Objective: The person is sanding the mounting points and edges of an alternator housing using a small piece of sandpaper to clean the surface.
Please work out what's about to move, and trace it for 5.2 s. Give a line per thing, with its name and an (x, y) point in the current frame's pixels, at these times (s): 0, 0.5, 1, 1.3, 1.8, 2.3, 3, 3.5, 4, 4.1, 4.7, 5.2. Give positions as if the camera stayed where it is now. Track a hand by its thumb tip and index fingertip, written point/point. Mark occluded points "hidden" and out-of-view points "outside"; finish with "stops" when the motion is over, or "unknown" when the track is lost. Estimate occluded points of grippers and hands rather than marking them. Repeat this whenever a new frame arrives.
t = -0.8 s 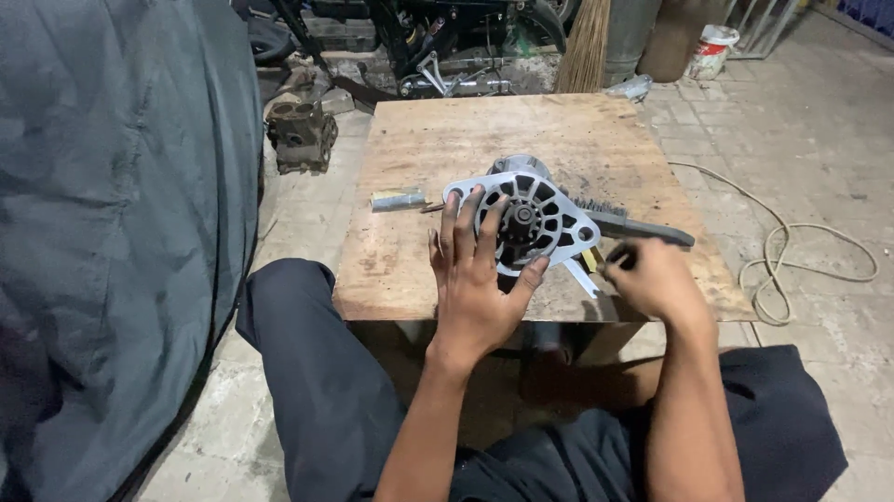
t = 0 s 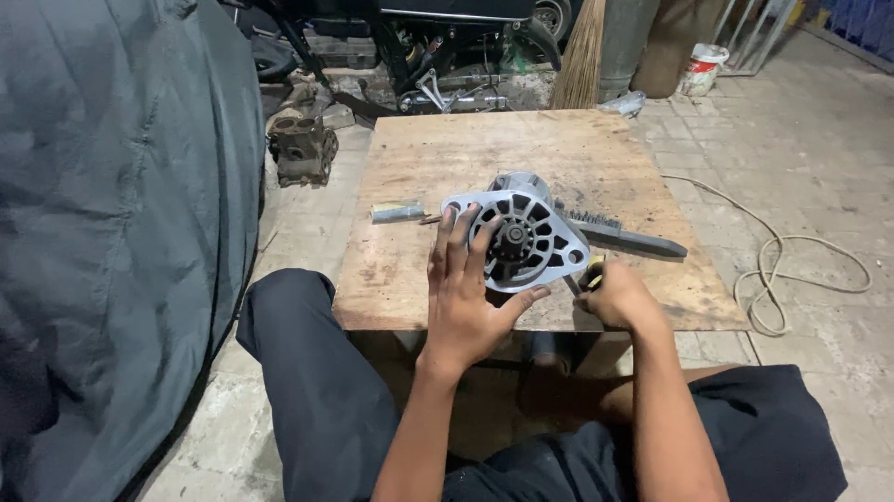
grey metal alternator housing: (518, 233) (512, 242) (512, 244) (511, 247) (506, 248) stops
small pale sandpaper strip: (574, 287) (596, 236) (597, 281) (568, 282) (550, 271) (525, 257) (525, 263) (524, 259) (523, 262) (523, 259) (525, 260) (523, 276)
left hand: (553, 293)/(499, 217) (541, 305)/(492, 226) (538, 312)/(491, 232) (531, 318)/(489, 239) (529, 318)/(484, 241) stops
right hand: (582, 302)/(585, 290) (619, 257)/(624, 220) (583, 281)/(582, 240) (575, 285)/(560, 253) (552, 271)/(543, 265) (533, 266)/(519, 253) (543, 278)/(527, 265) (538, 274)/(524, 257) (545, 282)/(529, 264) (539, 273)/(524, 257) (537, 281)/(525, 264) (537, 292)/(523, 276)

